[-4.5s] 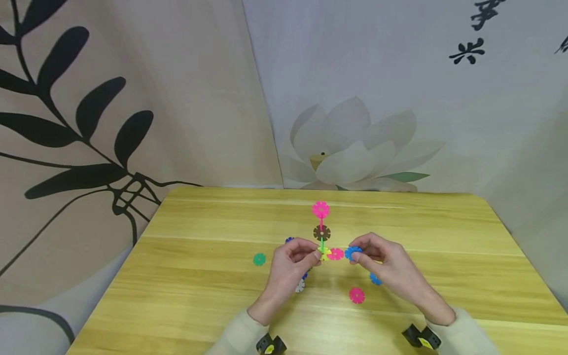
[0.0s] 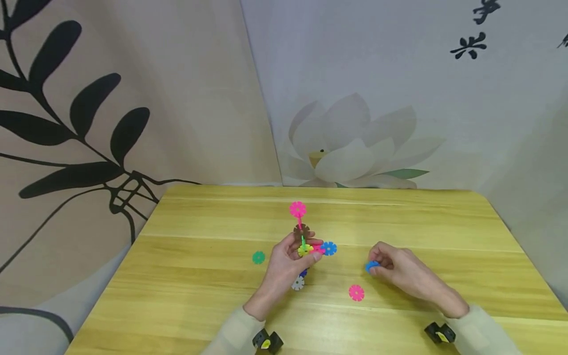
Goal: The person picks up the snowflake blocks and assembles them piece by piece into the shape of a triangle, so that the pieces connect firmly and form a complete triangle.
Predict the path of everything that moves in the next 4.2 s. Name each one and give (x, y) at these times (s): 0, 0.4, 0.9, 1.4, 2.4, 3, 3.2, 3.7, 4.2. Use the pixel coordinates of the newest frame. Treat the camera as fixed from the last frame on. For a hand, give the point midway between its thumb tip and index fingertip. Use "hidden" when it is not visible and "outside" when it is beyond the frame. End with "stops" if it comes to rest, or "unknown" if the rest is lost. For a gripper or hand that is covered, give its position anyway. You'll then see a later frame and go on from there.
light blue snowflake block: (329, 248) (330, 250) (332, 252) (333, 254) (327, 255) (325, 256) (326, 257) (323, 250) (316, 248)
light blue snowflake block: (372, 266) (365, 259) (355, 254) (349, 252) (341, 255) (335, 260) (335, 260) (336, 253) (329, 249)
left hand: (313, 242) (313, 244) (318, 251) (316, 253) (316, 246) (320, 250) (321, 250) (318, 243) (309, 241)
right hand: (364, 267) (355, 260) (346, 256) (342, 254) (334, 258) (334, 264) (334, 265) (335, 258) (342, 270)

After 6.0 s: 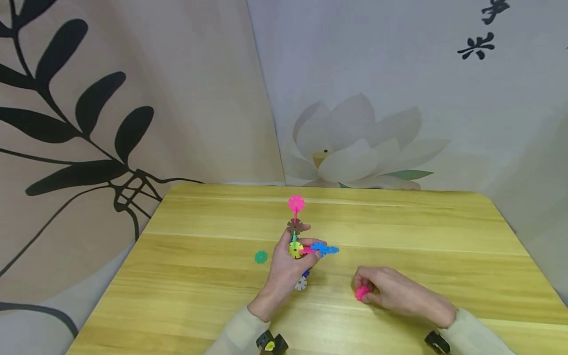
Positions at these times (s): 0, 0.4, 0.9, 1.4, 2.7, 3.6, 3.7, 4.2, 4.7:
multicolored snowflake block assembly: (296, 245) (297, 246) (299, 246) (300, 247) (303, 250) (284, 246) (282, 246) (273, 245) (261, 245)
light blue snowflake block: (318, 248) (319, 249) (322, 248) (323, 250) (325, 254) (307, 247) (304, 246) (295, 244) (282, 243)
light blue snowflake block: (332, 250) (333, 249) (336, 249) (336, 251) (337, 257) (319, 250) (317, 249) (307, 247) (294, 245)
pink snowflake block: (362, 293) (363, 285) (364, 270) (361, 259) (349, 259) (331, 249) (327, 248) (317, 246) (304, 243)
left hand: (311, 239) (312, 239) (314, 240) (315, 242) (320, 246) (300, 240) (297, 240) (287, 239) (275, 237)
right hand: (353, 297) (354, 287) (355, 273) (350, 256) (341, 258) (331, 244) (330, 243) (325, 240) (309, 247)

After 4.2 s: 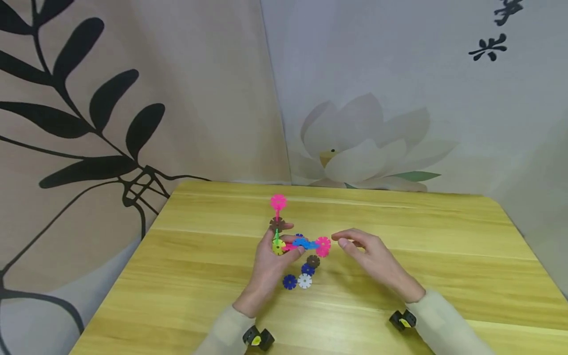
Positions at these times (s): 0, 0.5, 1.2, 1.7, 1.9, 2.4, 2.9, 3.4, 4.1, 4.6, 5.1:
multicolored snowflake block assembly: (279, 244) (267, 243) (264, 244) (273, 243) (275, 243) (282, 244) (285, 244) (289, 245) (291, 244) stops
light blue snowflake block: (301, 243) (288, 242) (285, 243) (294, 242) (296, 242) (304, 243) (307, 244) (312, 244) stops
light blue snowflake block: (312, 246) (299, 243) (297, 244) (306, 244) (308, 245) (315, 246) (319, 247) (323, 248) stops
pink snowflake block: (323, 245) (310, 241) (307, 242) (317, 243) (320, 243) (326, 244) (331, 246) (335, 247) stops
pink snowflake block: (321, 253) (321, 253) (321, 251) (332, 250) (337, 249) (345, 247) (350, 245) (353, 244) (350, 246) stops
left hand: (293, 237) (281, 236) (278, 236) (287, 237) (290, 237) (296, 237) (300, 239) (304, 239) (306, 239) stops
right hand: (330, 239) (314, 247) (314, 253) (324, 253) (327, 251) (335, 248) (341, 246) (344, 247) stops

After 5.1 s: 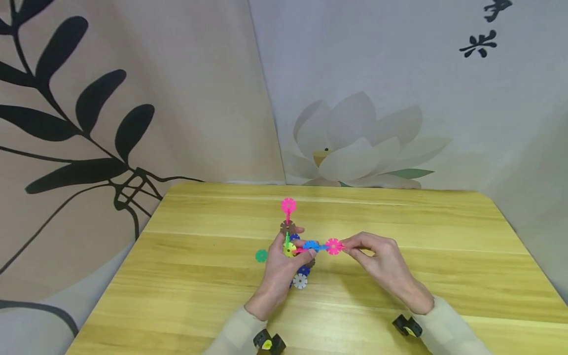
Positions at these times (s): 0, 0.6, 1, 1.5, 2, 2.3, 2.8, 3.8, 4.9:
multicolored snowflake block assembly: (290, 247) (295, 246) (296, 245) (293, 244) (274, 243) (265, 242) (257, 243) (265, 240) (282, 240)
light blue snowflake block: (311, 246) (317, 246) (318, 246) (315, 246) (295, 244) (286, 241) (279, 241) (287, 239) (304, 242)
light blue snowflake block: (322, 248) (330, 248) (331, 248) (327, 247) (307, 244) (297, 241) (291, 241) (297, 238) (316, 241)
pink snowflake block: (334, 247) (342, 248) (343, 247) (339, 246) (318, 243) (308, 239) (301, 238) (309, 237) (328, 240)
pink snowflake block: (344, 247) (354, 249) (357, 248) (350, 247) (331, 242) (320, 238) (313, 237) (322, 235) (341, 240)
brown snowflake block: (311, 263) (311, 263) (311, 263) (311, 263) (311, 263) (311, 263) (311, 263) (318, 268) (352, 254)
left hand: (304, 240) (309, 238) (309, 237) (304, 236) (285, 236) (276, 233) (268, 233) (276, 231) (294, 233)
right hand: (338, 249) (338, 247) (339, 247) (342, 243) (338, 245) (330, 254) (309, 265) (311, 270) (343, 254)

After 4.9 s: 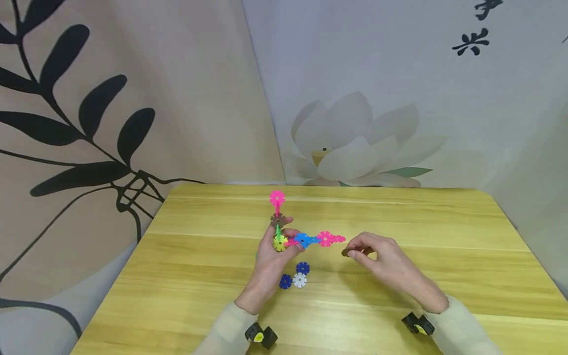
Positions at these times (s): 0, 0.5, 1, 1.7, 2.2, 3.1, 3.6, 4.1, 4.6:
multicolored snowflake block assembly: (280, 240) (283, 241) (283, 241) (285, 243) (285, 244) (290, 245) (283, 253) (277, 260) (266, 265)
light blue snowflake block: (302, 241) (305, 241) (306, 242) (307, 243) (306, 244) (310, 246) (305, 253) (297, 262) (287, 270)
light blue snowflake block: (313, 240) (317, 241) (317, 242) (319, 246) (318, 246) (323, 247) (316, 253) (308, 263) (298, 272)
pink snowflake block: (326, 239) (328, 241) (329, 242) (331, 245) (329, 244) (334, 246) (326, 252) (318, 261) (309, 274)
pink snowflake block: (338, 239) (341, 241) (342, 242) (343, 244) (342, 244) hidden hidden hidden (319, 276)
brown snowflake block: (349, 252) (356, 243) (355, 241) (354, 243) (351, 242) (355, 245) (346, 251) (338, 259) (329, 276)
left hand: (292, 232) (295, 234) (295, 234) (301, 235) (300, 235) (290, 224) (275, 222) (273, 223) (264, 229)
right hand: (341, 253) (351, 243) (350, 240) (349, 241) (344, 241) (330, 243) (321, 251) (314, 259) (308, 245)

